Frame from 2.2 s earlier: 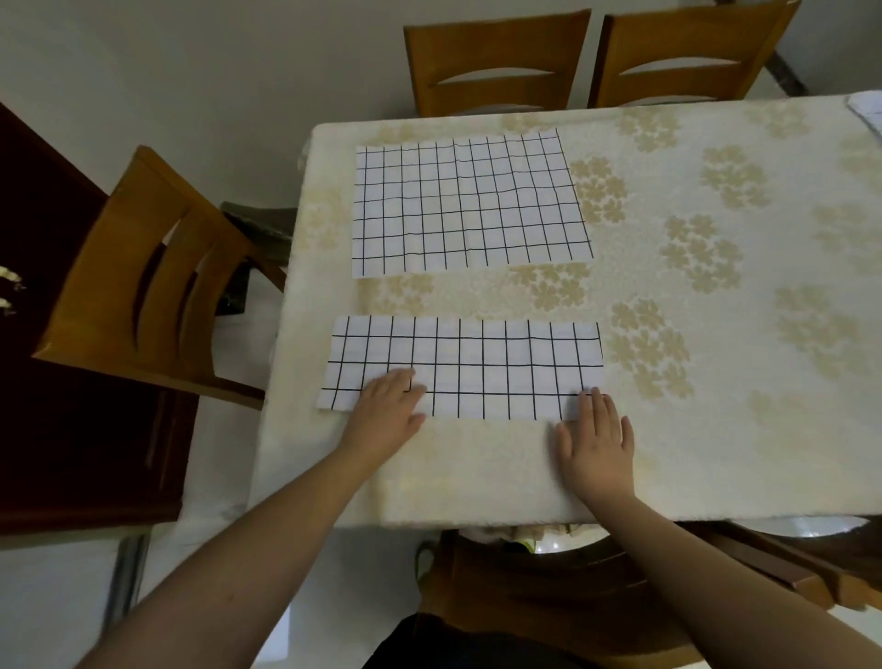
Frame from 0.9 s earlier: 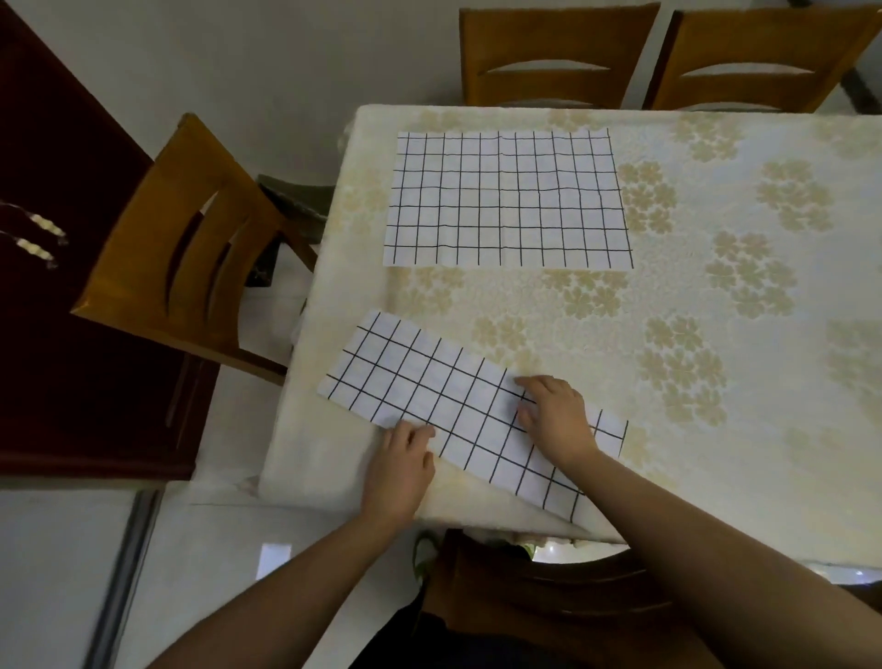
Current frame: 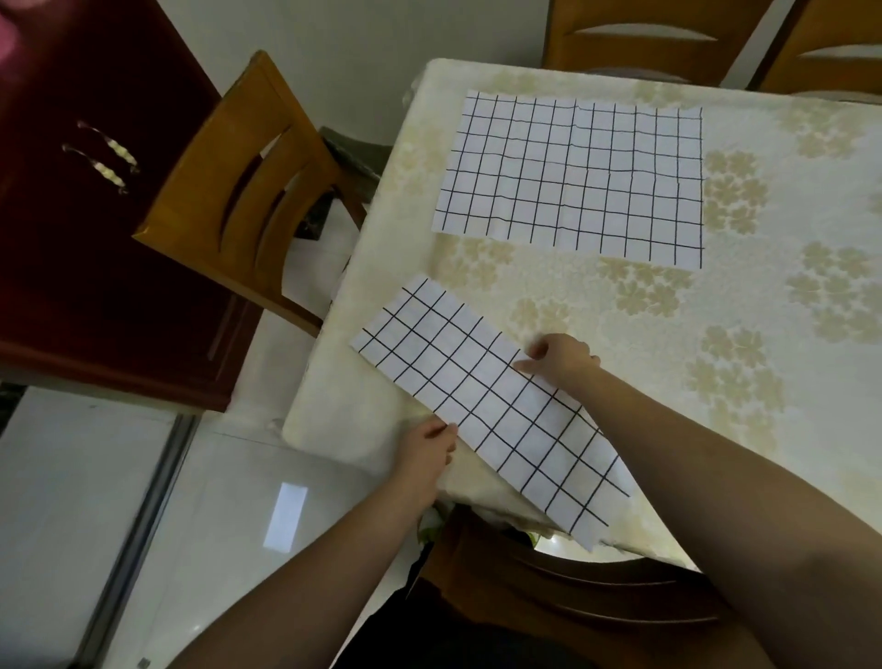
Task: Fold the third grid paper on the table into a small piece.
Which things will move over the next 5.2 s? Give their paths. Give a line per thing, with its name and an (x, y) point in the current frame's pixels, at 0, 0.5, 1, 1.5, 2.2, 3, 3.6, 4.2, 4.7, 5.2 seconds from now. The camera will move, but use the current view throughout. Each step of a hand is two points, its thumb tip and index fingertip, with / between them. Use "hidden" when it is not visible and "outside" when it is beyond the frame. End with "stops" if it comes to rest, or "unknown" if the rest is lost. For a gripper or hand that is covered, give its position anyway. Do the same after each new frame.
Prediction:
white black-grid paper: (485, 399) (465, 382) (459, 371) (482, 367) (538, 313) (555, 304) (518, 408) (524, 400) stops
left hand: (454, 426)/(457, 434) (425, 403)/(433, 394) (415, 377)/(421, 379) (432, 371)/(438, 369) (484, 268)/(486, 258) (476, 305)/(481, 302) (439, 456)/(453, 446) (460, 454)/(477, 420) (462, 454)/(472, 414) (466, 451)/(472, 412)
right hand: (513, 361)/(532, 356) (514, 339)/(519, 350) (503, 342)/(507, 327) (543, 346)/(535, 335) (618, 291)/(622, 273) (621, 346)/(623, 345) (568, 506)/(551, 492) (499, 445)/(514, 409) (503, 456)/(517, 422) (498, 457)/(512, 420)

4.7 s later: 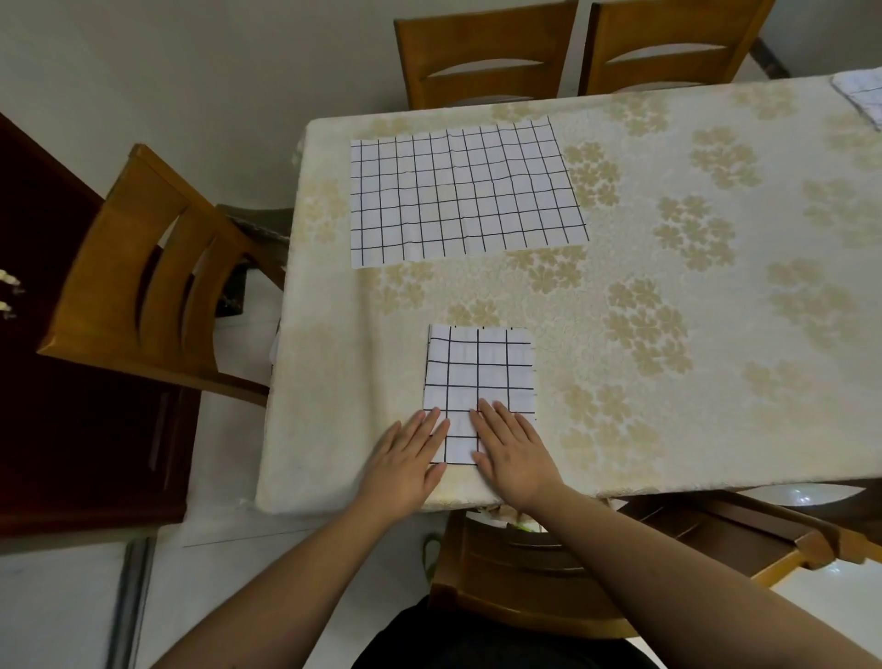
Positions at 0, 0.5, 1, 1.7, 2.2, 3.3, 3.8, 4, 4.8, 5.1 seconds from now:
white black-grid paper: (478, 390) (478, 390) (478, 390) (478, 390) (478, 394) (473, 401) (468, 427) (472, 437) (471, 431) (467, 432)
left hand: (440, 461)/(438, 423) (443, 457)/(438, 420) (437, 450)/(438, 418) (424, 448)/(408, 403) (431, 390)/(415, 387) (431, 397)/(428, 385) (412, 408)/(429, 404) (410, 417)/(425, 413) (425, 408)/(419, 397) (421, 408)/(420, 395)
right hand: (477, 450)/(481, 415) (473, 452)/(476, 415) (471, 441)/(473, 413) (528, 453)/(533, 417) (528, 394)/(539, 387) (526, 402)/(535, 394) (516, 413)/(522, 391) (514, 420)/(505, 406) (533, 401)/(523, 390) (482, 419)/(480, 387)

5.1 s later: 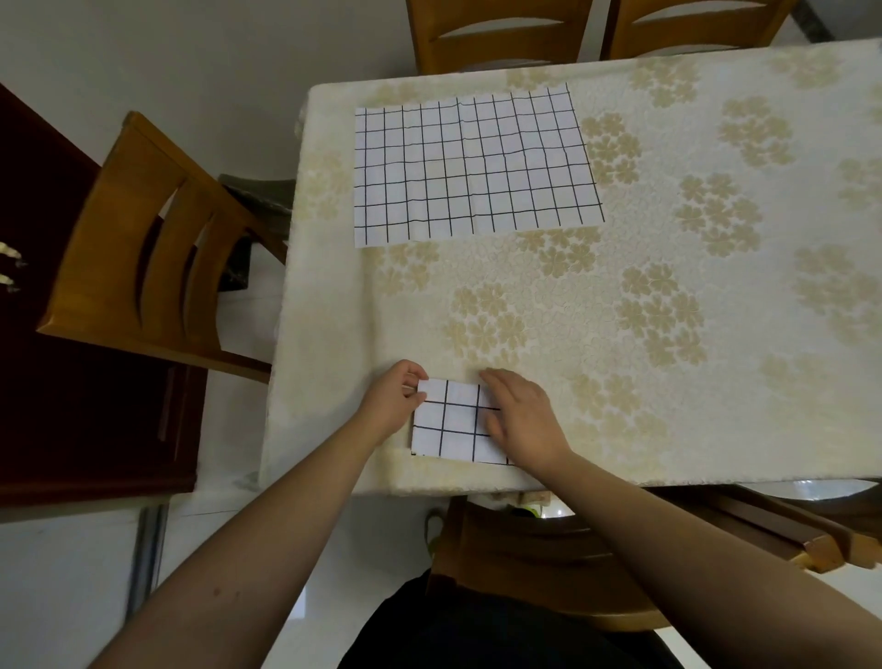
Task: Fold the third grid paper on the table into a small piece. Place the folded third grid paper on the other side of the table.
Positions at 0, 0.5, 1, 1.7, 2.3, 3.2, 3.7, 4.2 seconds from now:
white black-grid paper: (470, 421) (467, 420) (465, 421) (474, 421) (476, 426) (484, 440) (585, 482) outside
left hand: (424, 394)/(424, 381) (423, 395)/(428, 384) (439, 430)/(434, 392) (431, 388)/(429, 373) (424, 401)/(426, 389) (435, 412)/(440, 406) (526, 426)/(531, 424) (760, 623)/(770, 616)
right hand: (486, 408)/(485, 375) (461, 439)/(465, 397) (467, 437)/(476, 396) (515, 403)/(532, 368) (509, 409)/(524, 402) (531, 424)/(527, 423) (663, 504)/(651, 507) outside

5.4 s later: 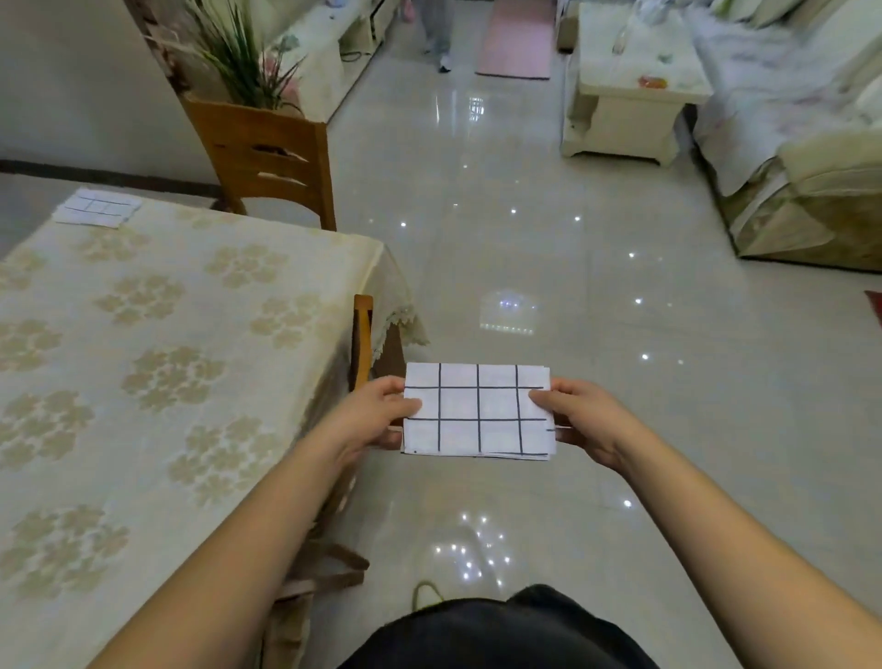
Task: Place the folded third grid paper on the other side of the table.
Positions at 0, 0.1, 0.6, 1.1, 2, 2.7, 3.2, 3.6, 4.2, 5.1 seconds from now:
white black-grid paper: (478, 410) (483, 390) (525, 291) (494, 237) (432, 142) (394, 95) (335, 65) (300, 60) (246, 51) (145, 70)
left hand: (421, 403)/(424, 392) (426, 379)/(431, 371) (476, 279)/(476, 281) (452, 232)/(454, 233) (400, 143)/(400, 147) (364, 96)/(366, 102) (306, 64)/(308, 68) (274, 60)/(275, 65) (225, 49)/(228, 57) (130, 74)/(131, 76)
right hand: (533, 396)/(521, 395) (538, 376)/(526, 378) (571, 279)/(562, 281) (530, 221)/(524, 225) (457, 126)/(460, 121) (410, 78)/(407, 83) (352, 51)/(349, 51) (310, 45)/(308, 49) (248, 38)/(247, 43) (142, 61)/(140, 65)

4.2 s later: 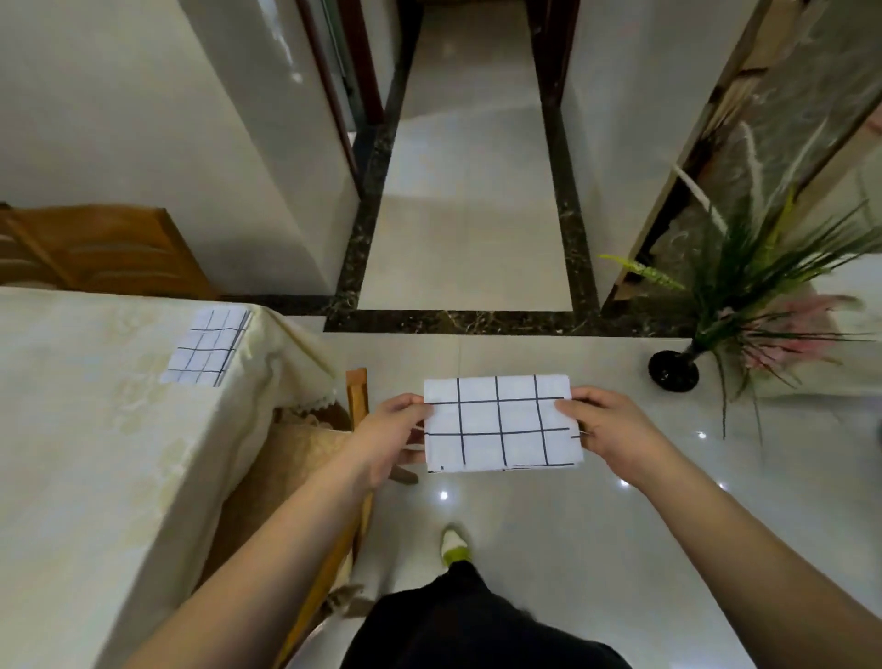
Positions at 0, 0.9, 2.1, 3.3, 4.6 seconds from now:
white black-grid paper: (500, 422) (425, 268) (241, 309) (197, 334) (208, 344)
left hand: (434, 405)/(441, 406) (378, 272)/(382, 273) (214, 347)/(211, 352) (190, 365)/(170, 362) (215, 354)/(170, 375)
right hand: (557, 404)/(552, 400) (458, 251)/(454, 251) (250, 280)/(250, 283) (188, 322)/(178, 326) (213, 344)/(196, 340)

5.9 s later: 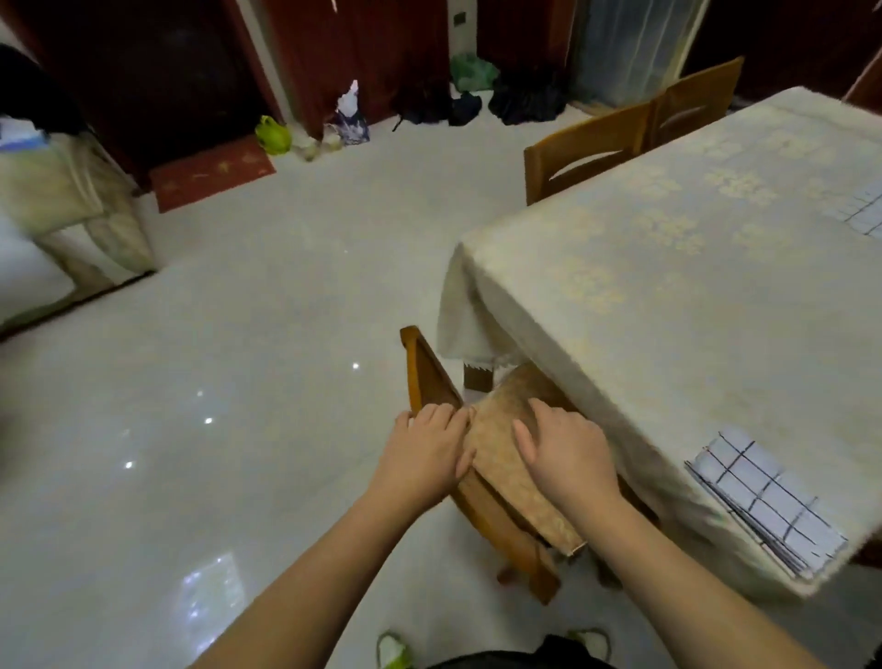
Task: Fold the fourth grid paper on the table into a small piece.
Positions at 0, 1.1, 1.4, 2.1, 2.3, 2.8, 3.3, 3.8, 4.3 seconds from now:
left hand: (476, 446)/(466, 408) (250, 256)/(243, 249) (244, 198)/(244, 195) (352, 119)/(359, 119) (380, 97)/(383, 111) (436, 66)/(439, 71) (472, 32)/(478, 39) (560, 17)/(563, 27) (621, 11)/(627, 26)
right hand: (515, 420)/(529, 409) (275, 253)/(299, 250) (273, 209)/(288, 206) (365, 122)/(384, 128) (396, 102)/(411, 103) (443, 65)/(458, 60) (483, 36)/(497, 47) (570, 26)/(581, 39) (630, 23)/(639, 38)

